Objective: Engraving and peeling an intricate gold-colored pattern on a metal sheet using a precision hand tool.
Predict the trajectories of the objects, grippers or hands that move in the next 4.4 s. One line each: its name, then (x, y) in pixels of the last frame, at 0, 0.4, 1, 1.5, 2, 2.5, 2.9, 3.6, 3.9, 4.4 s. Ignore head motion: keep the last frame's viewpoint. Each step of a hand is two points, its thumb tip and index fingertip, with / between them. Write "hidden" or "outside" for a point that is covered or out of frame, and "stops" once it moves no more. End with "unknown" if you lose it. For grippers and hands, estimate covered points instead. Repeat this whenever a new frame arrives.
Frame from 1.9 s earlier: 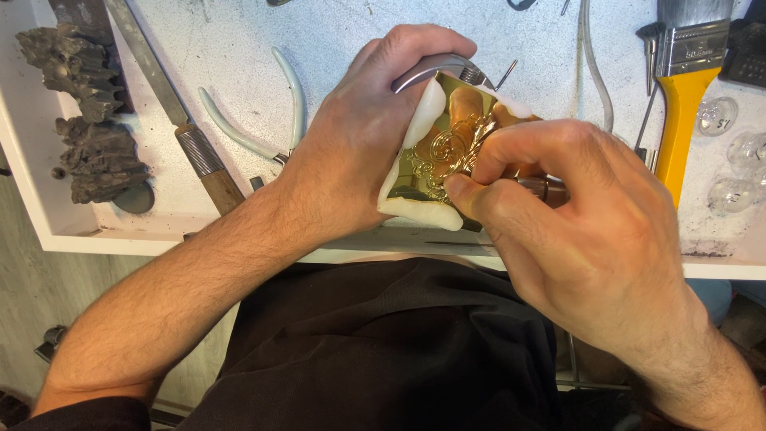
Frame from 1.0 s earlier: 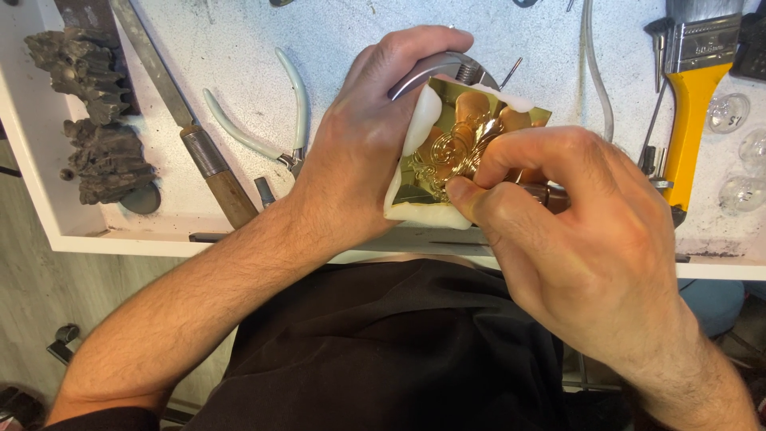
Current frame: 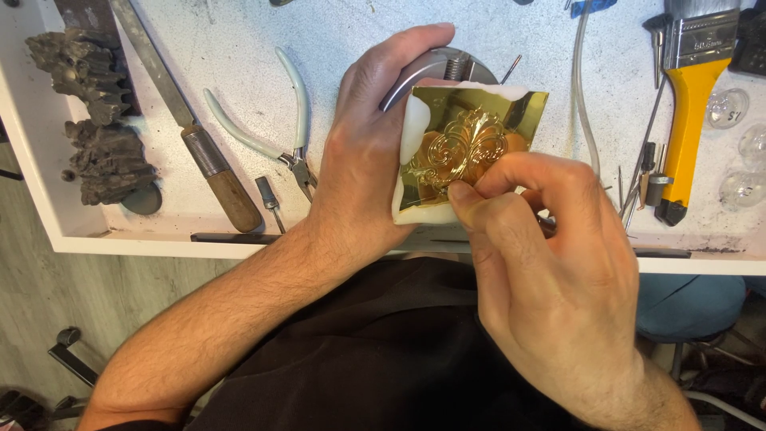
metal engraving handpiece with air hose: (539, 221) (540, 225) (540, 220) (543, 219) (548, 221) (547, 218) (547, 225) (553, 228) stops
left hand: (472, 138)/(465, 77) (473, 140)/(467, 86) (467, 143)/(462, 89) (470, 148)/(465, 89) (476, 147)/(460, 84) (473, 151)/(462, 96) (459, 207)/(540, 82) (481, 177)/(496, 130) (481, 163)/(494, 121) (490, 159)/(499, 89)
right hand: (479, 191)/(475, 211) (479, 194)/(470, 208) (478, 192)/(473, 210) (474, 193)/(473, 211) (471, 196)/(482, 213) (473, 192)/(479, 206) (487, 209)/(469, 194) (480, 199)/(483, 214) (485, 200)/(480, 215) (479, 200)/(483, 224)

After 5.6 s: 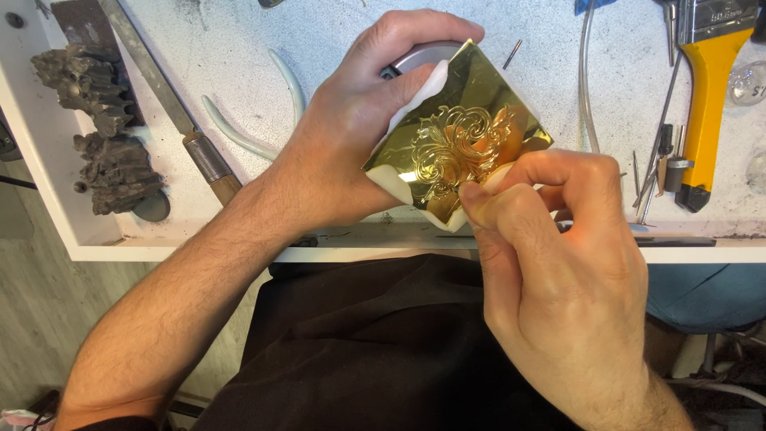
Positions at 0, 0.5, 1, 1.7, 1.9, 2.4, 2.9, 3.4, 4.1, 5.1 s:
engraved gold plate mounted on ball vise: (458, 136) (457, 134) (456, 134) (459, 132) (461, 129) (457, 133) (450, 133) (452, 140) (452, 149) (448, 166)
metal engraving handpiece with air hose: (561, 225) (564, 223) (565, 228) (574, 228) (583, 259) (646, 184) (667, 163) (654, 145) (687, 104) (673, 112)
left hand: (478, 134)/(484, 60) (471, 131)/(473, 77) (472, 131)/(466, 73) (474, 139)/(453, 65) (483, 147)/(453, 61) (487, 167)/(476, 71) (370, 173)/(473, 31) (470, 183)/(482, 57) (471, 231)/(485, 116) (477, 240)/(473, 141)
right hand: (482, 199)/(479, 212) (485, 199)/(480, 212) (485, 201)/(485, 218) (490, 200)/(494, 209) (549, 212)/(572, 202) (634, 190)/(665, 182) (664, 166)/(685, 141) (612, 106)/(632, 86) (670, 81)/(675, 49) (659, 94)/(654, 76)

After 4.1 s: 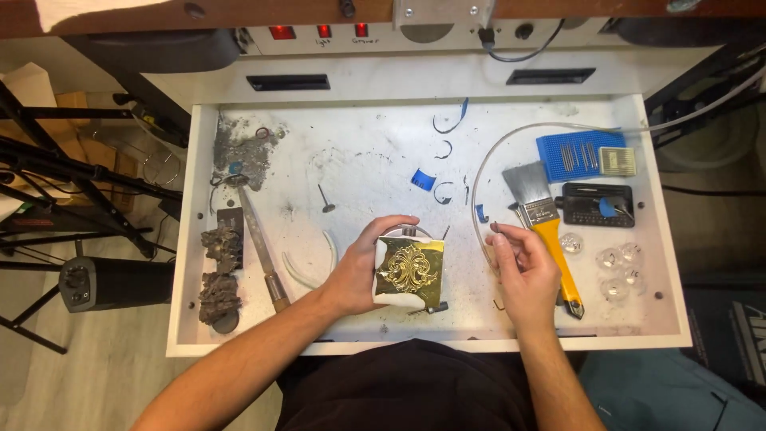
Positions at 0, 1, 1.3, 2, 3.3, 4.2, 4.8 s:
metal engraving handpiece with air hose: (511, 247) (509, 251) (514, 247) (458, 300) (458, 309) (456, 308) (452, 291)
left hand: (424, 308)/(421, 254) (428, 313)/(419, 265) (432, 309)/(419, 259) (437, 305)/(420, 252) (441, 289)/(425, 246) (440, 287)/(425, 245) (432, 292)/(420, 259)
right hand: (499, 238)/(498, 227) (499, 244)/(496, 237) (510, 244)/(507, 225) (438, 293)/(441, 280) (431, 296)/(436, 290) (428, 293)/(431, 289) (424, 284)/(422, 279)

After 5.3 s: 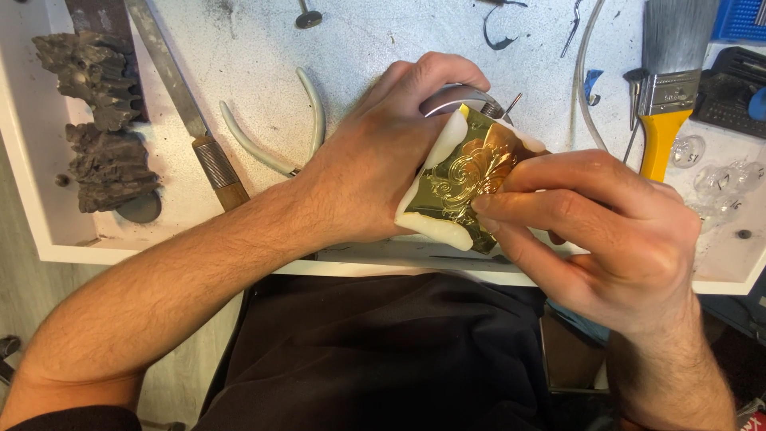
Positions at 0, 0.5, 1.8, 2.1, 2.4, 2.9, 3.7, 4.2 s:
metal engraving handpiece with air hose: (551, 235) (551, 239) (563, 198) (561, 197) (560, 197) (556, 198) stops
left hand: (488, 221)/(472, 159) (490, 220)/(475, 158) (493, 208)/(479, 148) (492, 200)/(476, 149) (494, 201)/(477, 152) (490, 194)/(480, 139) (488, 194)/(479, 140) (487, 198)/(476, 151)
right hand: (486, 202)/(495, 206) (487, 203)/(501, 213) (479, 203)/(514, 219) (479, 201)/(517, 219) (481, 199)/(507, 216) (481, 196)/(495, 214) (476, 191)/(512, 222) (472, 191)/(514, 220)

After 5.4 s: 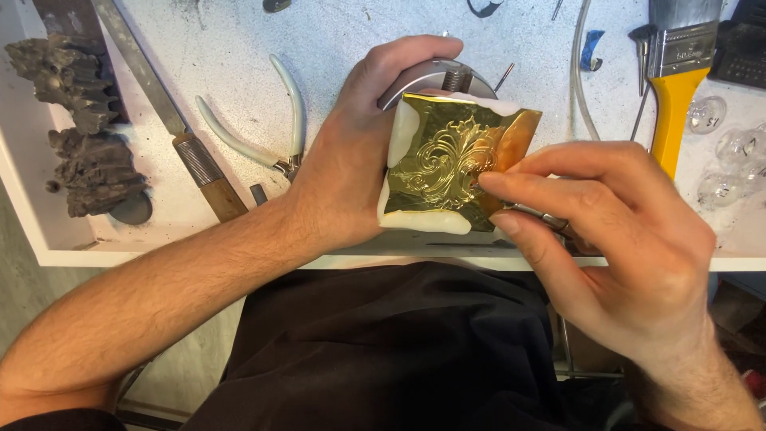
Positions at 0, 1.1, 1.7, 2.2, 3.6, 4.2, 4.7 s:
metal engraving handpiece with air hose: (545, 218) (547, 240) (540, 243) (539, 245) (540, 254) stops
left hand: (481, 181)/(457, 56) (486, 195)/(446, 55) (478, 164)/(444, 58) (484, 167)/(442, 54) (484, 180)/(459, 74) (485, 178)/(439, 56) (484, 178)/(442, 56)
right hand: (503, 205)/(500, 176) (487, 211)/(494, 188) (488, 208)/(496, 196) (491, 208)/(498, 197) (484, 207)/(488, 213) (486, 205)/(490, 214) (483, 205)/(490, 222)

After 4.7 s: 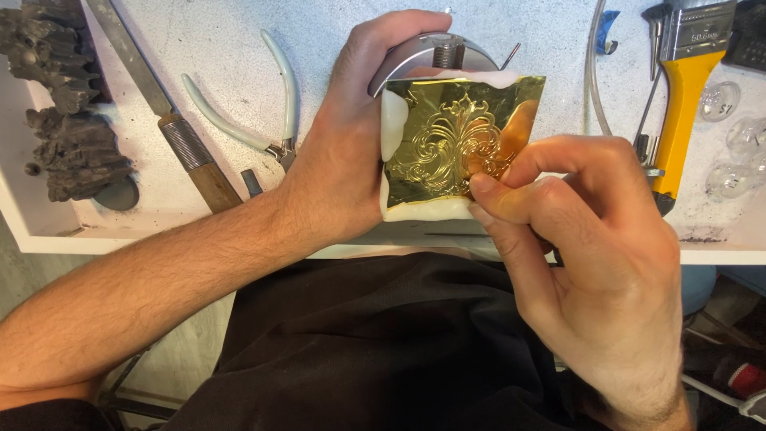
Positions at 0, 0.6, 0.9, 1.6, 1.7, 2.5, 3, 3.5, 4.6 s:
engraved gold plate mounted on ball vise: (457, 139) (456, 138) (456, 139) (455, 138) (456, 138) (457, 139) (462, 147) (453, 161) (450, 153)
metal engraving handpiece with air hose: (547, 245) (543, 245) (542, 245) (535, 243) (535, 243) (614, 219) (641, 205) (637, 166) (632, 154)
left hand: (486, 162)/(443, 26) (480, 155)/(444, 30) (482, 159)/(448, 34) (480, 154)/(439, 29) (480, 157)/(449, 39) (476, 167)/(445, 24) (479, 165)/(474, 84) (470, 205)/(468, 129) (464, 219)/(474, 122)
right hand: (484, 191)/(492, 208) (480, 186)/(493, 214) (481, 185)/(494, 213) (473, 185)/(491, 216) (475, 186)/(492, 213) (578, 195)/(607, 174) (629, 190)/(654, 156) (629, 129)/(652, 99) (602, 133)/(616, 104)

